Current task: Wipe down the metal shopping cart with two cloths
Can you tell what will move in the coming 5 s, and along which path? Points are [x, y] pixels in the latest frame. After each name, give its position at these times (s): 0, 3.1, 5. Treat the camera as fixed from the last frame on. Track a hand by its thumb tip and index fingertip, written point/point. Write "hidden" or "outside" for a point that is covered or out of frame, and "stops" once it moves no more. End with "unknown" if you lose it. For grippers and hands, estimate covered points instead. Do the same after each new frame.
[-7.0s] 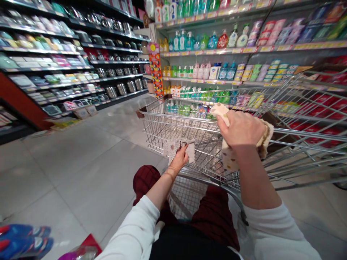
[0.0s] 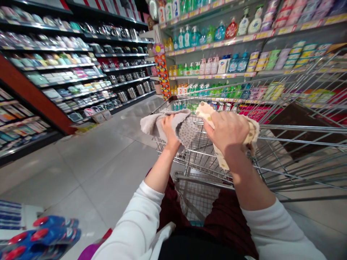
grey cloth: hidden [201, 125] [192, 124]
cream polka-dot cloth: [228, 134] [289, 135] outside
right hand: [207, 120]/[212, 122] [269, 116]/[269, 121] outside

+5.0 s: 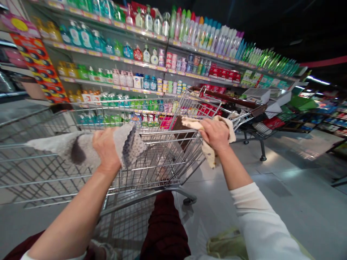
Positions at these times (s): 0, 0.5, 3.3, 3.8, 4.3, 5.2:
cream polka-dot cloth: [211, 137] [245, 121] [187, 164] [193, 152] [180, 163] [171, 167]
right hand: [196, 130]/[197, 122] [261, 105]/[267, 101] [181, 166]/[181, 162] [195, 147]/[198, 138] [175, 168]/[174, 161] [168, 172]/[166, 164]

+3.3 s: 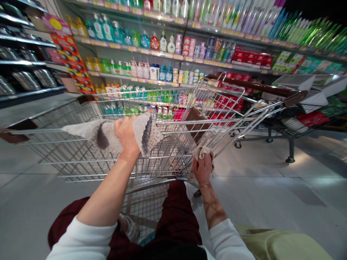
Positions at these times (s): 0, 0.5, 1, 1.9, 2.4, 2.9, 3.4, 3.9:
cream polka-dot cloth: [201, 157] [210, 145] [194, 155] [185, 159] [185, 142] [171, 163] [170, 145] [161, 163]
right hand: [195, 159]/[195, 154] [212, 141]/[216, 131] [189, 160]/[188, 153] [182, 164]/[180, 156] [179, 141]/[183, 129] [171, 166]/[166, 160] [166, 142]/[167, 131] [162, 165]/[155, 161]

